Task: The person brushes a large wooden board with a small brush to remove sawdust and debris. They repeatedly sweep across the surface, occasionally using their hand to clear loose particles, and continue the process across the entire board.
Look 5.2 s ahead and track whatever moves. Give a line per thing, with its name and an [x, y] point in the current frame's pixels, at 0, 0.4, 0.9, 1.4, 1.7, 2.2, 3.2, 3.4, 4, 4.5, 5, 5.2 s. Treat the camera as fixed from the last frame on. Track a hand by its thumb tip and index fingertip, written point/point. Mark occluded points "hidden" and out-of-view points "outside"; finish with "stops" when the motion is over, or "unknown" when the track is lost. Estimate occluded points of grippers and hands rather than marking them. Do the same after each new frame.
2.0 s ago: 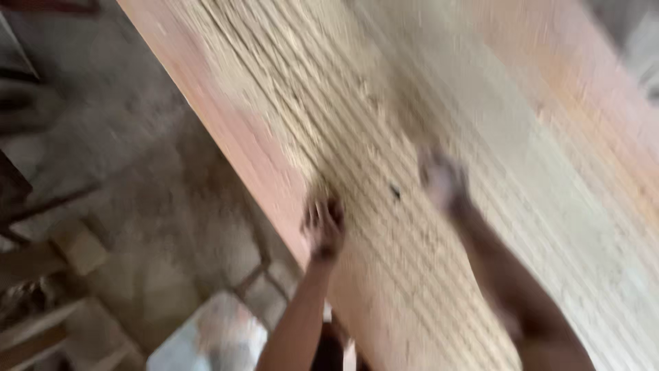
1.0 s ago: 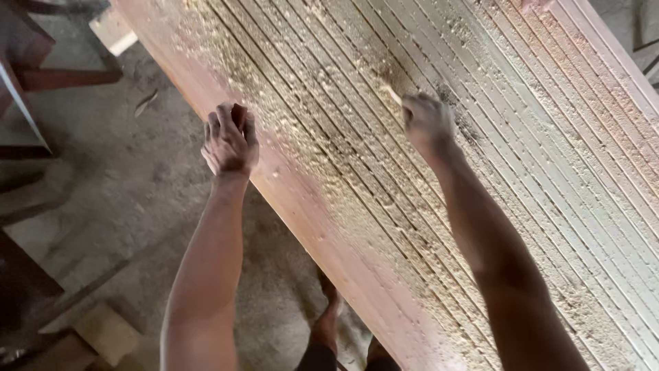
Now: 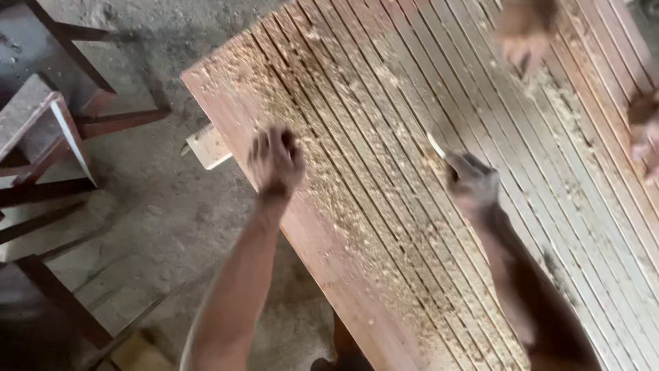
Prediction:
pale flat wooden stick: [438, 147] outside [356, 144] [339, 217] [343, 219] [340, 158] outside [423, 61] [497, 200] [535, 256] [576, 323] [593, 362]
red-handled utility knife: [288, 141] [281, 94] [286, 145] [291, 198] [294, 230] [296, 164] hidden hidden hidden hidden hidden hidden
left hand: [299, 141]/[289, 129] [284, 98]/[270, 79] [286, 90]/[273, 71] [315, 213]/[321, 211] [320, 221]/[333, 212] [324, 162]/[323, 167] outside [409, 48]/[426, 52] [486, 186]/[498, 190] [523, 245]/[531, 244] [565, 310]/[571, 311] [585, 345]/[575, 337]
right hand: [451, 150]/[443, 149] outside [355, 172]/[358, 148] [292, 226]/[333, 223] [287, 244]/[343, 234] [384, 290]/[399, 295] unknown

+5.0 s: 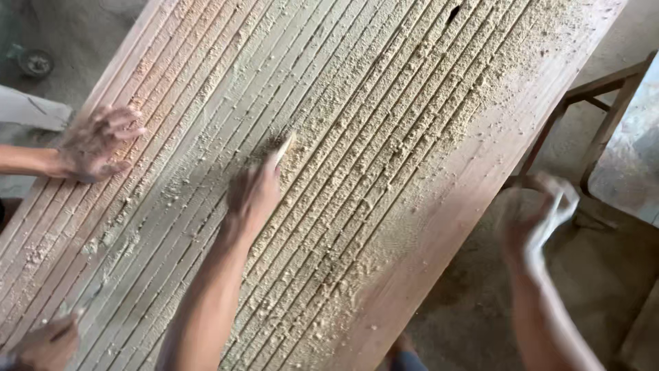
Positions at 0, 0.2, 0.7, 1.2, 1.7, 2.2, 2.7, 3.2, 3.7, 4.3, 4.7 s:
pale flat wooden stick: [284, 149] [319, 102] [370, 36] outside outside outside outside outside outside outside outside
left hand: [274, 171]/[276, 158] [305, 122]/[305, 127] [359, 58]/[354, 46] [392, 4]/outside outside outside outside outside outside outside outside
right hand: [502, 205]/[524, 192] [557, 94]/[583, 87] [540, 62]/[578, 51] [539, 55]/[575, 42] outside outside outside outside outside outside outside

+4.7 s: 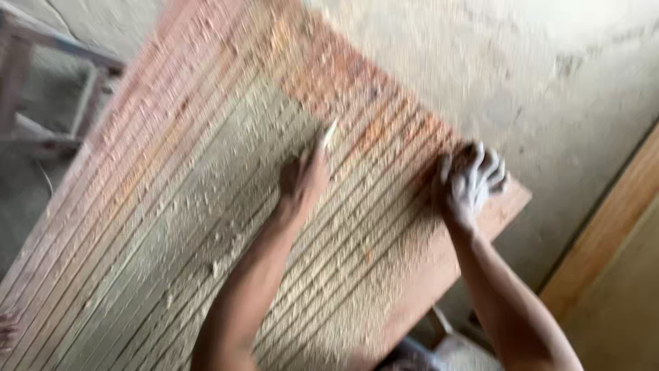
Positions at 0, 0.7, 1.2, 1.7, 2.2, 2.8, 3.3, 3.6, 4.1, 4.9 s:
pale flat wooden stick: [328, 135] [342, 124] [344, 115] [340, 122] [337, 123] [345, 118] [332, 138] [346, 117] [340, 118] [321, 146]
red-handled utility knife: hidden hidden [343, 136] [332, 142] [324, 143] hidden hidden hidden hidden [313, 173]
left hand: [313, 160]/[313, 136] [332, 146]/[326, 134] [336, 129]/[340, 114] [328, 136]/[333, 120] [330, 135]/[328, 126] [331, 142]/[329, 120] [324, 159]/[317, 140] [326, 136]/[322, 121] [330, 142]/[330, 122] [313, 172]/[312, 147]
right hand: [442, 157]/[475, 144] [442, 161]/[473, 151] [440, 156]/[472, 147] [441, 158]/[472, 148] [443, 158]/[473, 149] [442, 158]/[474, 149] [441, 166]/[468, 156] [439, 158]/[468, 151] [441, 160]/[470, 149] [446, 155]/[478, 144]

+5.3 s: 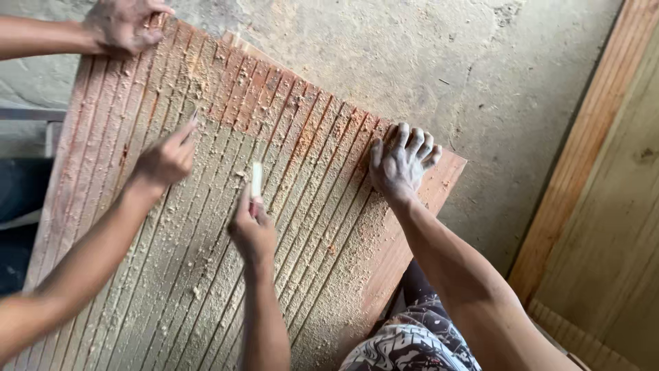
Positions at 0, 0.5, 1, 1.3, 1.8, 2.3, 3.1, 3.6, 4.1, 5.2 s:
pale flat wooden stick: [256, 180] [362, 205] [366, 215] [356, 210] [298, 110] [268, 113] [206, 268] [179, 321] outside outside
red-handled utility knife: [254, 209] [365, 233] [405, 256] [398, 257] hidden hidden hidden hidden hidden hidden
left hand: [260, 202]/[249, 183] [366, 221]/[357, 212] [377, 230]/[374, 220] [362, 226]/[369, 217] [318, 316]/[312, 316] [318, 309]/[319, 318] [311, 323]/[308, 328] [311, 331]/[305, 335] outside outside
right hand: [375, 142]/[402, 125] [374, 146]/[406, 118] [393, 242]/[373, 222] [364, 222]/[347, 207] [309, 103]/[298, 102] [271, 100]/[269, 105] [207, 254]/[210, 252] [187, 303]/[183, 303] [168, 366]/[169, 367] outside

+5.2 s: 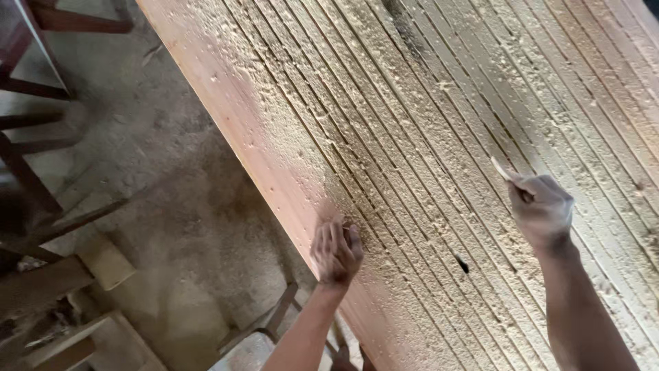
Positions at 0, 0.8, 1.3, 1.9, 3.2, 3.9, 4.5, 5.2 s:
pale flat wooden stick: [501, 170] outside outside outside outside outside [325, 189] outside
left hand: [347, 215]/[339, 212] [172, 28]/[163, 23] outside outside outside outside outside outside
right hand: [506, 165]/[511, 168] outside outside outside outside outside [310, 197]/[306, 196] outside

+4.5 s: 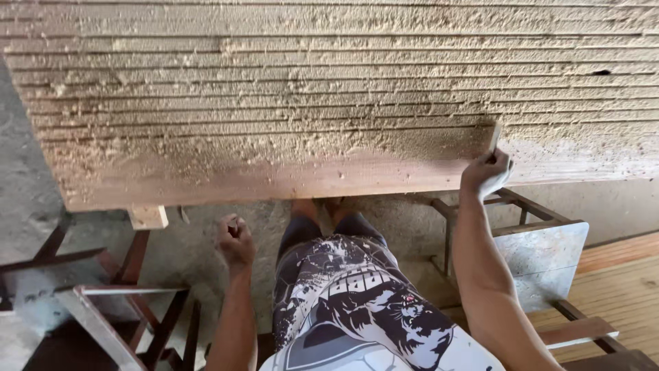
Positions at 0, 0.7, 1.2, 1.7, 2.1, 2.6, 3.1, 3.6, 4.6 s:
pale flat wooden stick: [494, 139] [310, 122] [97, 128] [75, 170] [401, 156] [429, 97] [280, 81] [201, 85] [208, 79]
red-handled utility knife: [234, 229] [168, 277] [39, 318] [61, 264] [114, 212] hidden hidden hidden hidden
left hand: [236, 222]/[232, 221] [177, 269]/[168, 269] [46, 302]/[38, 307] [67, 254]/[65, 259] [66, 201]/[88, 197] [64, 207]/[88, 207] [95, 198]/[111, 212] [66, 202]/[87, 200] [63, 206]/[84, 198]
right hand: [490, 154]/[488, 157] [314, 142]/[317, 147] [99, 145]/[101, 145] [89, 181]/[102, 181] [390, 160]/[395, 154] [424, 98]/[428, 99] [282, 98]/[281, 94] [199, 97]/[203, 101] [217, 101]/[218, 107]

